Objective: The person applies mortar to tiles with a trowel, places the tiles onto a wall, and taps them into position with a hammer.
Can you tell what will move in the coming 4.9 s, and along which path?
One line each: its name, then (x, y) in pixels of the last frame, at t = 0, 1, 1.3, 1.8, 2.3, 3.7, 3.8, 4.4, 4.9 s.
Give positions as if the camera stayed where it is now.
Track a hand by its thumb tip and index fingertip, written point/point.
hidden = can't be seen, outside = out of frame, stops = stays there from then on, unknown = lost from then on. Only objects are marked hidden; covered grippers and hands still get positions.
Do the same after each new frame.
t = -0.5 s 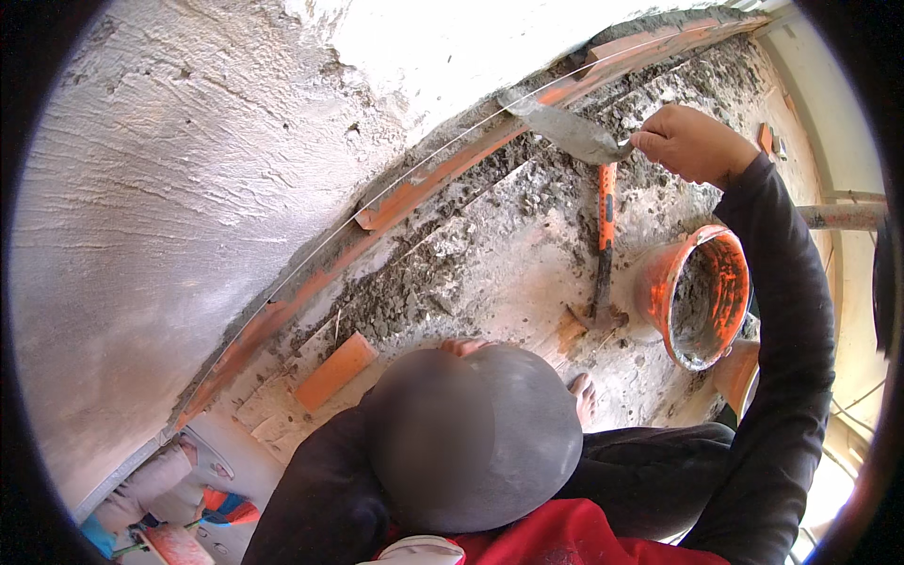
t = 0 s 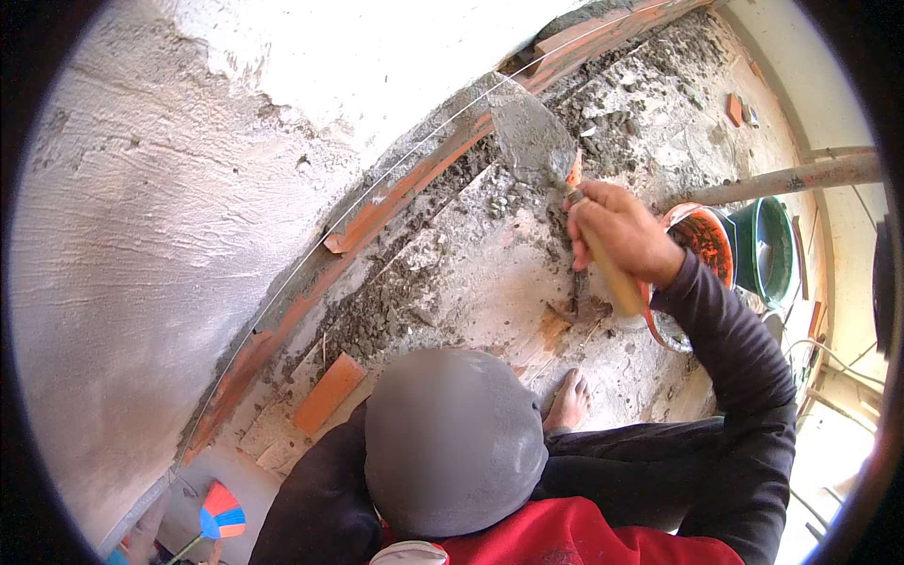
metal trowel with wooden handle: (551, 158) (470, 197) (429, 236) (410, 269) (391, 281) (736, 292) (730, 287) (717, 333) (690, 324)
left hand: (569, 381)/(581, 375) (522, 381)/(519, 371) (503, 380)/(499, 369) (485, 379)/(482, 370) (473, 377)/(470, 369) (474, 376)/(471, 366) (472, 375)/(469, 367) (470, 378)/(474, 366) (474, 381)/(478, 369)
right hand: (574, 208)/(566, 212) (491, 227)/(472, 245) (447, 281)/(432, 298) (448, 313)/(448, 322) (428, 327)/(433, 340) (759, 328)/(761, 330) (743, 322)/(745, 325) (746, 346)/(750, 348) (718, 338)/(733, 345)

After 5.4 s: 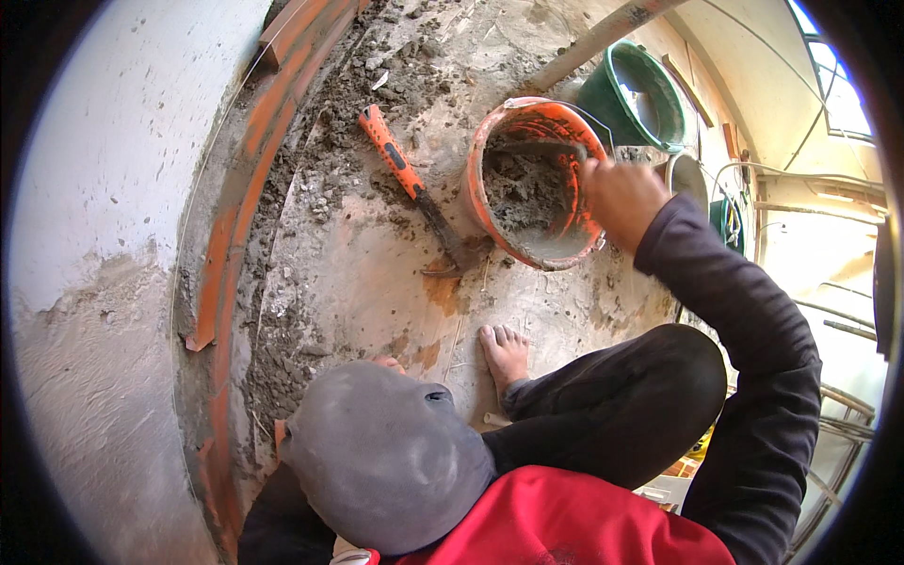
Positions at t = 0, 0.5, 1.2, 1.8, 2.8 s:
metal trowel with wooden handle: (551, 150) (545, 179) (579, 183) (549, 187) (570, 179)
right hand: (602, 188)/(601, 180) (602, 217)/(605, 207) (624, 209)/(629, 202) (594, 203)/(603, 198) (624, 202)/(632, 209)

